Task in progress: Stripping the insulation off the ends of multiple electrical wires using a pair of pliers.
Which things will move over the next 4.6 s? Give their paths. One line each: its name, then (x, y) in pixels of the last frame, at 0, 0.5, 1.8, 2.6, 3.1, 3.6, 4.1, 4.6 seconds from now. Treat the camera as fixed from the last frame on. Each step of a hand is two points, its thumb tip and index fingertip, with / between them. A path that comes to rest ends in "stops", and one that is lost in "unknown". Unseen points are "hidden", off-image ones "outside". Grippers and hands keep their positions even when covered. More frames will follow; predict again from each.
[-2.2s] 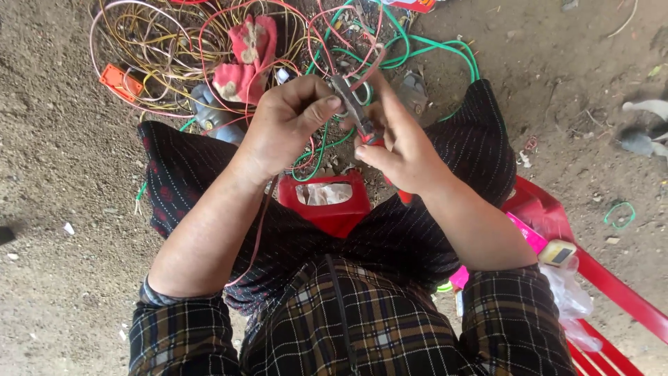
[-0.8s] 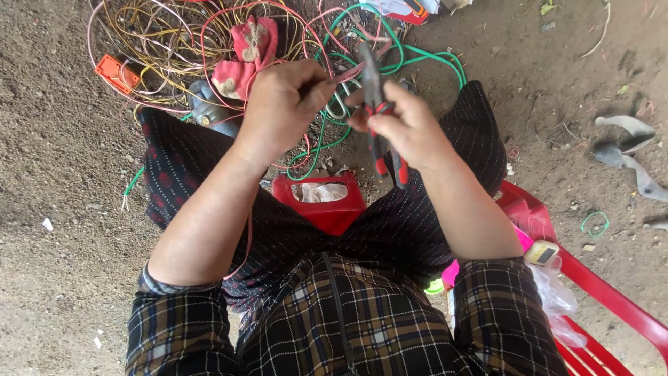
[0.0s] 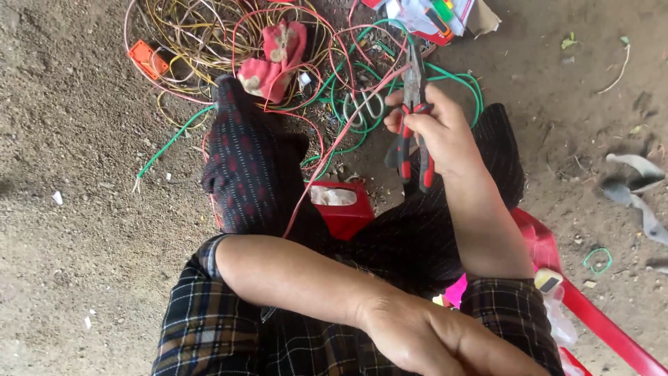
red and black handled pliers: (414, 108) (440, 118) (448, 106) (409, 114) (423, 110) (415, 115) (410, 118) (436, 109)
pink electrical wire: (332, 149) (372, 120) (368, 87) (381, 90) (377, 92) (380, 96) stops
left hand: outside (408, 49)/(411, 47) (360, 92)/(366, 96) (382, 90)/(387, 94) (381, 98)/(385, 98) (382, 99)/(377, 105) (384, 103)/(376, 104) (383, 100)/(385, 107)
right hand: (406, 117)/(395, 92) (414, 119)/(419, 108) (437, 106)/(433, 68) (396, 118)/(389, 104) (407, 111)/(407, 78) (403, 117)/(396, 84) (395, 120)/(390, 108) (421, 102)/(424, 63)

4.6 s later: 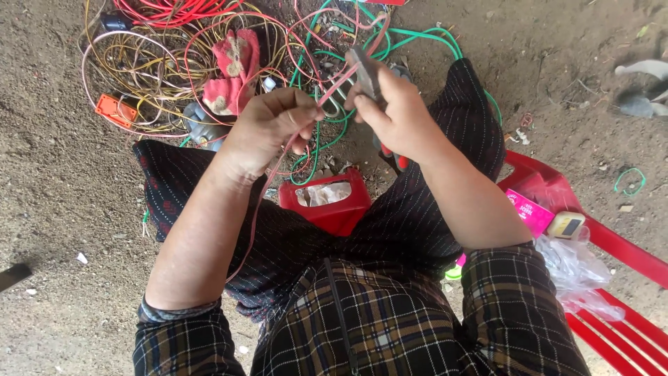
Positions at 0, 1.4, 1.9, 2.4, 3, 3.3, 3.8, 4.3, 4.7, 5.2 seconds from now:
red and black handled pliers: (376, 102) (344, 123) (387, 90) (353, 116) (362, 110) (367, 106) (366, 110) (373, 105) (374, 101) (356, 114)
pink electrical wire: (313, 110) (313, 104) (307, 106) (305, 103) (297, 119) (296, 129) (307, 139) (318, 140) (316, 126) (301, 94)
left hand: (313, 112)/(319, 118) (312, 113)/(306, 114) (308, 110)/(316, 123) (308, 106)/(313, 108) (301, 110)/(309, 118) (304, 111)/(319, 120) (311, 135)/(315, 140) (316, 129)/(336, 144) (316, 132)/(324, 130) (283, 89)/(290, 93)
right hand: (359, 99)/(348, 60) (334, 128)/(320, 94) (372, 85)/(362, 45) (334, 115)/(327, 105) (345, 108)/(330, 71) (350, 105)/(335, 67) (343, 111)/(330, 75) (350, 102)/(340, 63) (355, 97)/(346, 56) (340, 111)/(325, 77)

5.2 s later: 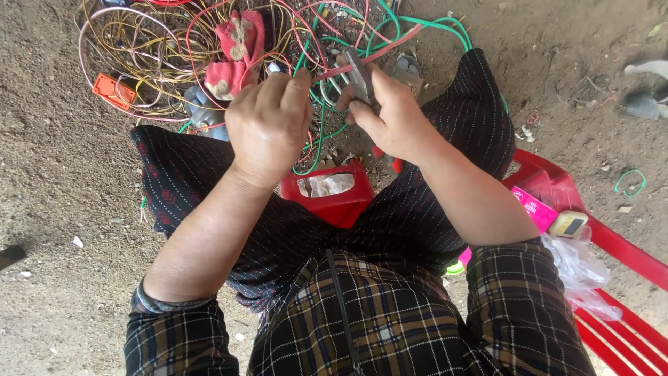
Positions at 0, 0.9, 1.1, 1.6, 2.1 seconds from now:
red and black handled pliers: (369, 104) (365, 107) (356, 114) (383, 93) (360, 110)
pink electrical wire: (314, 80) (332, 93) (328, 88) (324, 97) (319, 93)
left hand: (296, 75)/(303, 79) (331, 97)/(328, 106) (326, 90)/(313, 102) (324, 100)/(326, 104) (318, 97)/(319, 104)
right hand: (353, 101)/(339, 64) (349, 108)/(338, 83) (340, 116)/(330, 83) (365, 93)/(353, 67) (346, 112)/(340, 102)

